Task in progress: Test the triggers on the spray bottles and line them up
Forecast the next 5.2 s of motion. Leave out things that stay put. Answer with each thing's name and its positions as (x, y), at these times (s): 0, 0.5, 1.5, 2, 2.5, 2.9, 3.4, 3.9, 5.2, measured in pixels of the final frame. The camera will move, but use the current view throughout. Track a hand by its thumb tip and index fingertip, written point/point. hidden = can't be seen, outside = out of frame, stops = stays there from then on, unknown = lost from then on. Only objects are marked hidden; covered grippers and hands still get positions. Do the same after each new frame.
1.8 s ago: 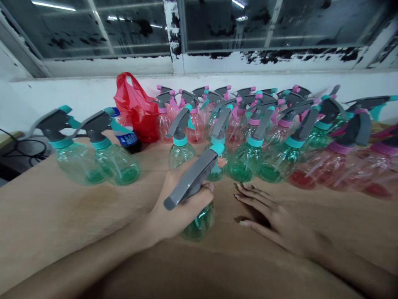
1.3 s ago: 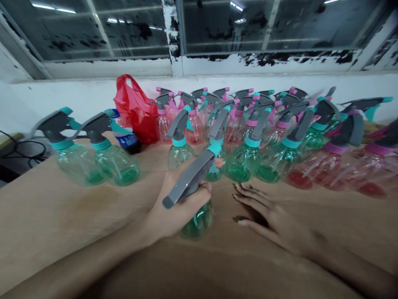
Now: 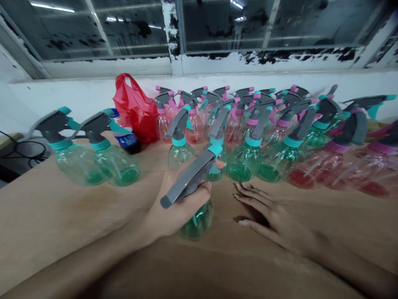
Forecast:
green spray bottle with grey trigger head: (193, 200) (193, 200) (193, 200) (193, 199) (193, 199) (194, 199) (194, 199) (193, 198) (176, 210)
left hand: (206, 184)/(212, 190) (206, 185)/(214, 189) (211, 183)/(214, 189) (208, 182)/(212, 188) (210, 180)/(221, 186) (213, 180)/(221, 177) (213, 180)/(217, 167) (207, 183)/(209, 187) (187, 211)/(183, 191)

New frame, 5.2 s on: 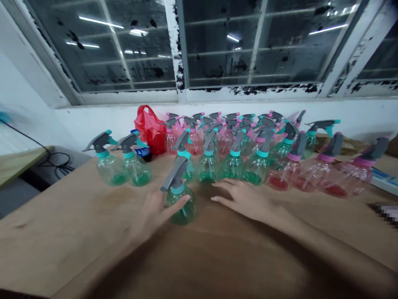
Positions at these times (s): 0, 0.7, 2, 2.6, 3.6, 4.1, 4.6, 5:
green spray bottle with grey trigger head: (180, 197) (158, 171) (160, 160) stops
green spray bottle with grey trigger head: (185, 159) (181, 163) (176, 182) (195, 223) (206, 191) stops
left hand: (186, 195)/(184, 185) (163, 168)/(160, 163) (153, 196)/(147, 175) (218, 205)/(216, 179) (214, 182)/(224, 173) (214, 183)/(225, 170) (214, 184)/(225, 174) (215, 182)/(225, 169)
right hand: (215, 198)/(213, 186) (177, 163)/(189, 152) (169, 184)/(187, 176) (182, 249)/(193, 204) (238, 216)/(230, 194) (238, 215)/(230, 195) (241, 214)/(233, 197) (242, 214)/(233, 195)

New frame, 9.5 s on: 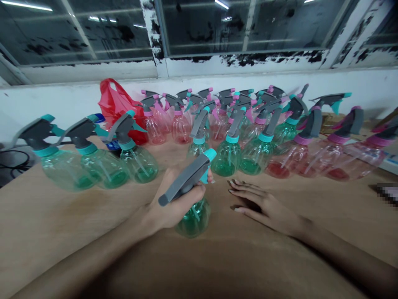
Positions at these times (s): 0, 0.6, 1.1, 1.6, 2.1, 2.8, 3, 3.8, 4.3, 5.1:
green spray bottle with grey trigger head: (191, 199) (191, 199) (191, 199) (191, 200) (190, 198) (192, 199) (192, 198) (192, 198) (193, 199) (178, 197)
left hand: (202, 185)/(209, 183) (203, 186)/(217, 167) (205, 186)/(217, 167) (205, 187)/(217, 168) (204, 184)/(215, 171) (203, 185)/(214, 173) (204, 187)/(215, 169) (202, 187)/(201, 195) (204, 184)/(215, 168) (191, 178)/(189, 166)
right hand: (241, 211)/(230, 191) (241, 211)/(230, 191) (241, 212)/(230, 191) (241, 212)/(229, 191) (241, 211)/(230, 191) (240, 211)/(230, 191) (241, 211)/(230, 191) (241, 212)/(230, 191) (241, 212)/(230, 192) (170, 228)/(180, 179)

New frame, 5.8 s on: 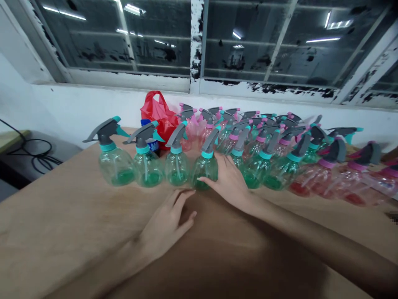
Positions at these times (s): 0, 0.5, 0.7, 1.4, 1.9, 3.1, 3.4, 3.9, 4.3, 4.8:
green spray bottle with grey trigger head: (236, 159) (236, 159) (236, 159) (233, 159) (251, 205) (250, 200) (252, 200) (251, 200) (247, 202) (252, 201)
left hand: (192, 212)/(198, 194) (198, 208)/(205, 196) (217, 191)/(219, 179) (242, 156)/(234, 143) (267, 209)/(257, 197) (267, 188)/(279, 174) (270, 189)/(282, 176) (269, 190)/(279, 178) (264, 188)/(265, 191) (270, 188)/(279, 186)
right hand: (201, 177)/(211, 151) (204, 174)/(212, 148) (231, 183)/(232, 165) (274, 213)/(272, 205) (273, 244)/(261, 197) (268, 230)/(254, 199) (268, 227)/(254, 199) unknown

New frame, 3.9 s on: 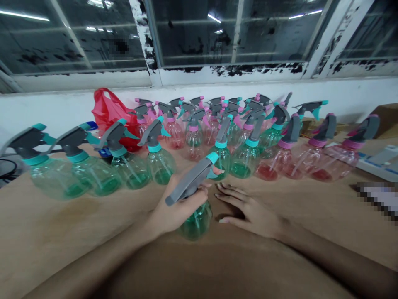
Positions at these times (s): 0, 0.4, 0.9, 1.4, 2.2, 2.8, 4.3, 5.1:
left hand: (206, 189)/(219, 173) (203, 188)/(207, 190) (207, 187)/(215, 184) (206, 187)/(211, 190) (204, 189)/(207, 193) (206, 185)/(208, 191) unknown

